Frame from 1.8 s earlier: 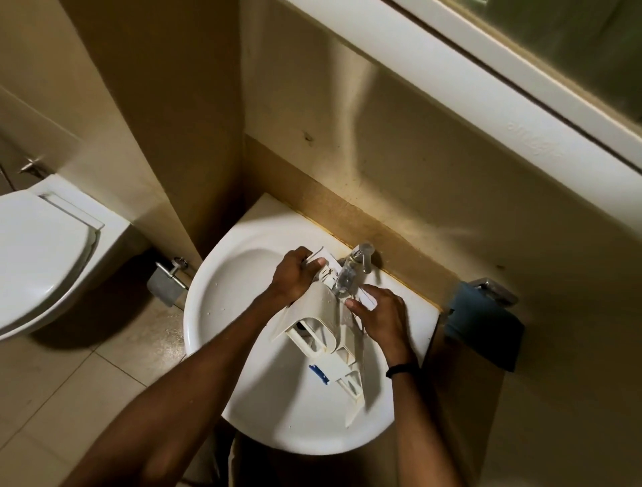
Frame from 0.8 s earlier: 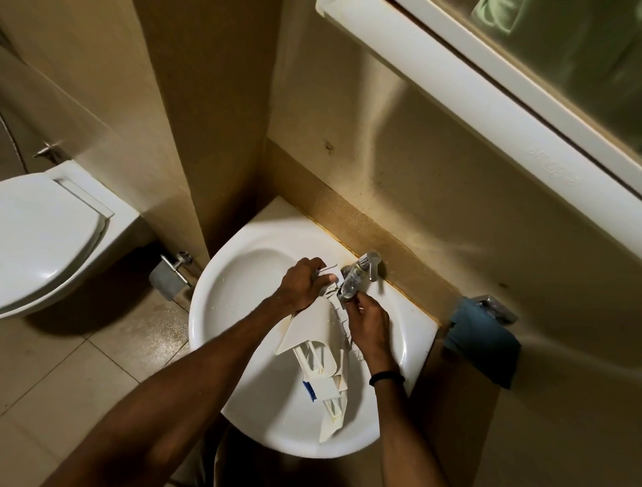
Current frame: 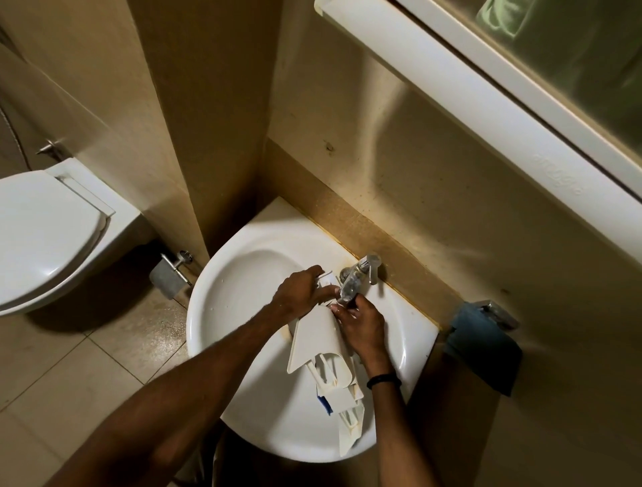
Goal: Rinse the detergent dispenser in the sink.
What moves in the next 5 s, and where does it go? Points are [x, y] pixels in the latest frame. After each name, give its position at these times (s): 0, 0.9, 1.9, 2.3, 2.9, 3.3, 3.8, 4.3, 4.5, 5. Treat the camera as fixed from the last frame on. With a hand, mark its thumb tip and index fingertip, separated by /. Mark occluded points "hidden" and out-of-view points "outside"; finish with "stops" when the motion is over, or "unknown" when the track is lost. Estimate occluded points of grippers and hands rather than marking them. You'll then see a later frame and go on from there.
white detergent dispenser drawer: [325, 362] [309, 331] [304, 323] [302, 357] [298, 340] [303, 362] [312, 352] [313, 372] [308, 358] [305, 357]
left hand: [339, 288]/[322, 286] [320, 241]/[309, 261] [313, 240]/[301, 265] [331, 265]/[313, 286] [263, 268]/[251, 296] [252, 312]/[238, 331] [286, 286]/[301, 302] [295, 258]/[295, 286] [304, 248]/[303, 290] [331, 278]/[303, 298]
right hand: [334, 307]/[338, 299] [331, 302]/[343, 293] [342, 305]/[343, 298] [337, 295]/[340, 298] [360, 337]/[346, 330] [376, 325]/[360, 319] [382, 302]/[368, 300] [375, 315]/[362, 313] [361, 317]/[350, 315] [344, 312]/[334, 302]

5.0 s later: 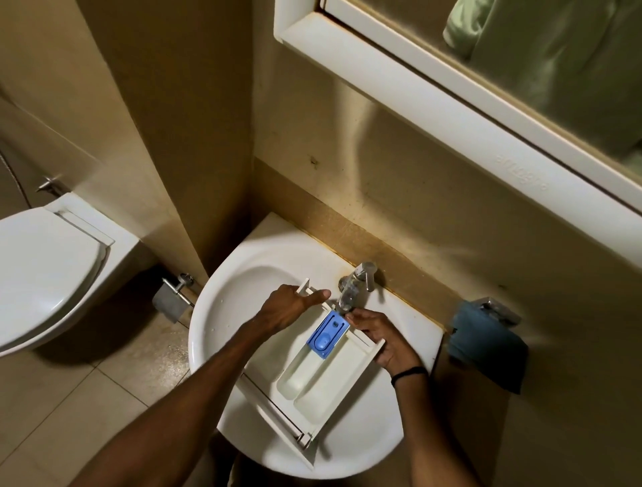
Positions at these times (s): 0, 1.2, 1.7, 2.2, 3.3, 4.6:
white detergent dispenser drawer: [309, 372] [298, 381] [295, 383] [303, 382] [298, 381] [304, 383]
left hand: [328, 289]/[302, 312] [321, 305]/[320, 315] [322, 302]/[313, 313] [330, 304]/[316, 316] [322, 300]/[298, 316] [253, 378]/[285, 336]
right hand: [344, 322]/[333, 313] [354, 338]/[326, 326] [338, 341]/[329, 333] [339, 342]/[332, 335] [347, 336]/[342, 335] [386, 377]/[357, 372]

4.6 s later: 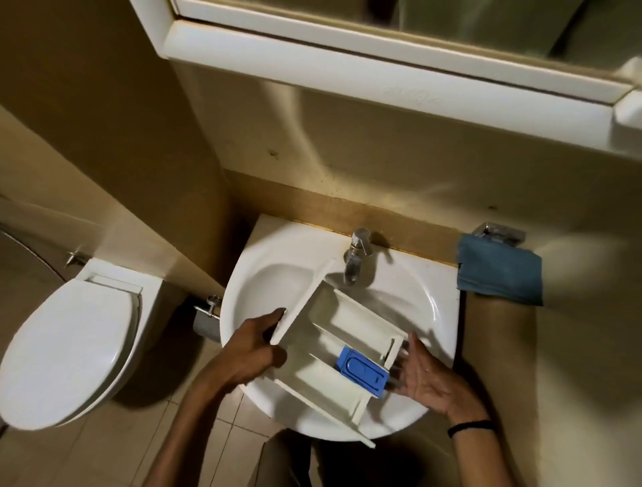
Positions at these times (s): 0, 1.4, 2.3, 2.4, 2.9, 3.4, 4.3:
white detergent dispenser drawer: [331, 356] [338, 330] [340, 309] [331, 310] [326, 302] [322, 298] [321, 297]
left hand: [279, 364]/[300, 321] [324, 316]/[337, 276] [342, 277]/[299, 281] [342, 277]/[300, 272] [335, 283]/[308, 276] [334, 284]/[323, 278] [323, 283]/[317, 283]
right hand: [404, 330]/[383, 334] [365, 340]/[371, 331] [333, 357]/[354, 338] [327, 377]/[335, 343] [358, 291]/[351, 280] [362, 316]/[360, 293] [333, 303]/[332, 280]

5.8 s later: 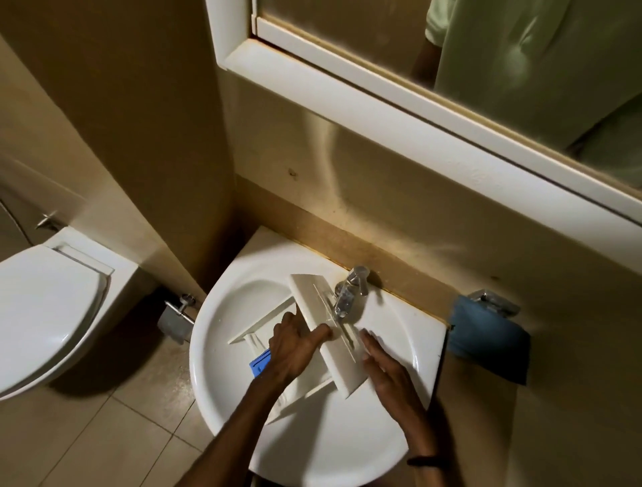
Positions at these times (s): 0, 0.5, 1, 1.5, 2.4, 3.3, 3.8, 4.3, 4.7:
white detergent dispenser drawer: [309, 346] [305, 352] [300, 351] [303, 346] [307, 353] [306, 349] [307, 356] [285, 389] [305, 364]
left hand: [333, 329]/[316, 327] [330, 337]/[322, 330] [320, 308]/[307, 340] [306, 306]/[311, 336] [315, 305]/[308, 322] [300, 348]/[319, 352] [288, 355]/[296, 358] [240, 322]/[243, 321] [244, 301]/[255, 312]
right hand: [361, 355]/[357, 333] [334, 353]/[337, 326] [337, 379]/[337, 352] [319, 368]/[331, 330] [360, 291]/[356, 283] [337, 383]/[334, 383] [357, 350]/[352, 343] [352, 375]/[356, 369] [384, 396]/[376, 382]

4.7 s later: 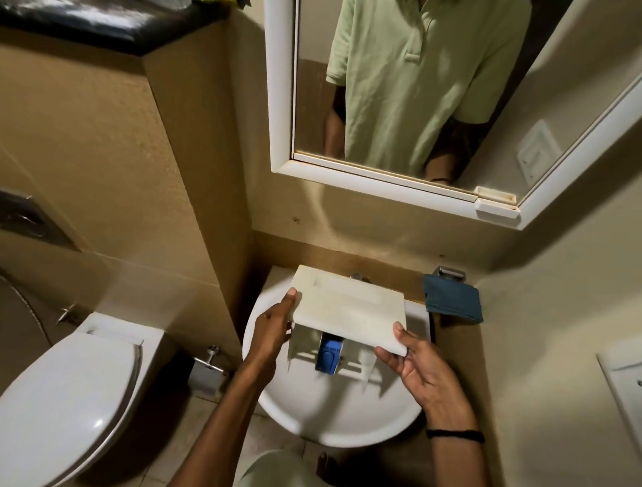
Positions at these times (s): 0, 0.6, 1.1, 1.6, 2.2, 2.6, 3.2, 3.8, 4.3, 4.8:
white detergent dispenser drawer: [341, 321] [347, 305] [348, 314] [341, 313] [337, 293] [357, 308] [349, 313] [350, 307] [328, 331] [331, 344]
left hand: [298, 291]/[304, 299] [310, 289]/[312, 286] [327, 308]/[287, 273] [348, 341]/[336, 284] [293, 303]/[306, 296] [320, 322]/[316, 323] [302, 343]/[311, 341] [322, 328]/[326, 324] [302, 366]/[300, 342] [307, 379]/[305, 370]
right hand: [391, 328]/[384, 323] [403, 313]/[394, 307] [399, 314]/[390, 312] [391, 306]/[380, 305] [352, 339]/[349, 340] [390, 333]/[387, 335] unknown

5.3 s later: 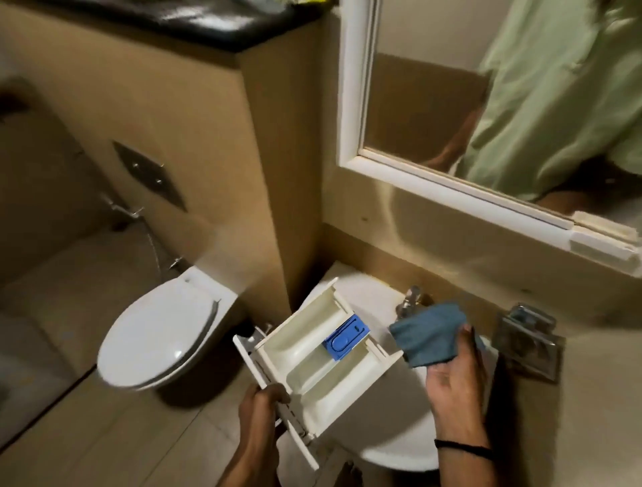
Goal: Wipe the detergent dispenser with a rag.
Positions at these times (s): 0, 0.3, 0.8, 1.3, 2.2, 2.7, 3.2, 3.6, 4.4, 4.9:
white detergent dispenser drawer: [316, 367] [217, 396] outside outside outside outside outside outside outside outside
blue rag: [429, 334] [323, 343] [69, 412] outside hidden hidden outside outside outside outside
left hand: [288, 400]/[285, 388] [187, 437]/[184, 429] outside outside unknown
right hand: [458, 323]/[454, 321] [336, 331]/[328, 322] [64, 395]/[90, 379] outside unknown

